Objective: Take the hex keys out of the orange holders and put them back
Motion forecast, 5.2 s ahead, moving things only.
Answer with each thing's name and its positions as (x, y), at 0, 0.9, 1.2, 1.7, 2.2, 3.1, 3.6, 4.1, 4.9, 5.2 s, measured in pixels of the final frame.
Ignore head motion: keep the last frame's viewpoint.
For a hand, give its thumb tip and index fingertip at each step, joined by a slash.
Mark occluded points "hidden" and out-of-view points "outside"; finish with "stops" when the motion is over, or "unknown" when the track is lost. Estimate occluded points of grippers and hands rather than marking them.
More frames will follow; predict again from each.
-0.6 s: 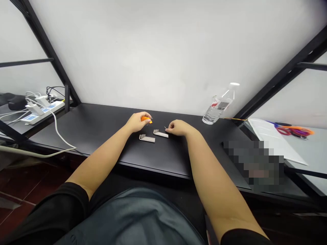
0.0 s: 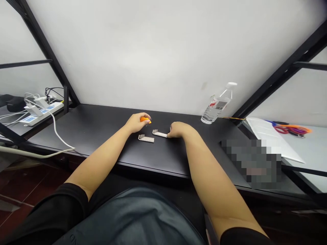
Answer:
tiny silver hex key: (166, 127) (166, 120) (156, 119) (157, 117) (156, 117) (154, 118) hidden hidden hidden hidden
left hand: (149, 121)/(150, 119) (152, 124)/(155, 117) (155, 126)/(156, 112) (156, 127)/(157, 113) (156, 126)/(156, 111) (154, 122)/(153, 110) (151, 121)/(154, 111) (154, 123)/(154, 114) (151, 124)/(152, 122) (152, 125)/(153, 122)
right hand: (169, 136)/(172, 135) (165, 112)/(166, 108) (157, 114)/(155, 113) (159, 112)/(157, 110) (158, 113)/(156, 111) (157, 116)/(153, 112) (154, 122)/(153, 122) (157, 120)/(156, 121) (159, 137)/(164, 135) (162, 137)/(165, 136)

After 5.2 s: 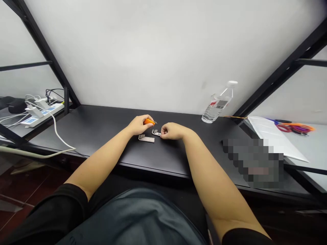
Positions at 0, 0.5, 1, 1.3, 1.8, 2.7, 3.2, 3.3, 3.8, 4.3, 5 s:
thin silver hex key: (160, 133) (156, 119) (155, 118) (154, 119) hidden hidden hidden hidden hidden hidden hidden
small silver hex key: hidden hidden hidden hidden (159, 134) (159, 133) (159, 133) (159, 132) (160, 125) (154, 126) (161, 120)
right hand: (162, 137)/(165, 136) (157, 117)/(158, 115) (157, 118)/(156, 114) (156, 120)/(153, 118) (161, 139)/(164, 137) (161, 136)/(164, 136) (164, 138)/(164, 135) (164, 136)/(164, 134) (162, 128)/(163, 128) (156, 127)/(156, 129) (162, 120)/(162, 121)

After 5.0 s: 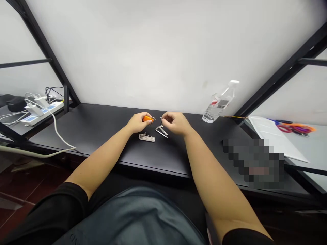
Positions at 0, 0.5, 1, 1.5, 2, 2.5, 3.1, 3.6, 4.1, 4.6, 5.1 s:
orange hex key holder: (148, 118) (150, 121) (150, 121) (150, 121) (149, 121) (150, 122) stops
medium silver hex key: hidden (163, 130) (163, 130) (163, 130) (161, 131) (162, 133) (156, 118) (156, 118) (157, 116) hidden hidden
left hand: (151, 122)/(151, 119) (153, 125)/(154, 122) (154, 125)/(154, 123) (154, 124)/(154, 122) (153, 124)/(153, 121) (153, 125)/(153, 122) (155, 126)/(154, 123) stops
right hand: (162, 120)/(162, 121) (160, 116)/(159, 115) (158, 119)/(158, 116) (158, 120)/(159, 122) (161, 135)/(164, 134) (164, 136)/(166, 135) (157, 117)/(156, 117) (157, 117)/(155, 117) (161, 113)/(160, 113) (162, 138)/(165, 135) (167, 136)/(168, 136)

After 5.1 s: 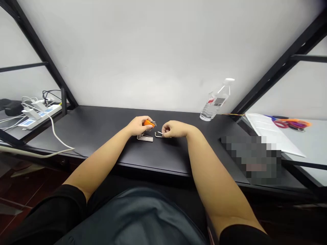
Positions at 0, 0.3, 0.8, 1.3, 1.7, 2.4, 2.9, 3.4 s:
long silver hex key: (160, 133) (162, 116) (155, 116) (155, 118) (153, 121) (155, 120) (155, 119) (152, 118)
right hand: (164, 135)/(166, 135) (162, 115)/(163, 117) (155, 119)/(154, 116) (157, 119)/(155, 119) (157, 119)/(153, 119) (158, 116)/(152, 115) (157, 114)/(152, 114) (151, 119)/(147, 112)

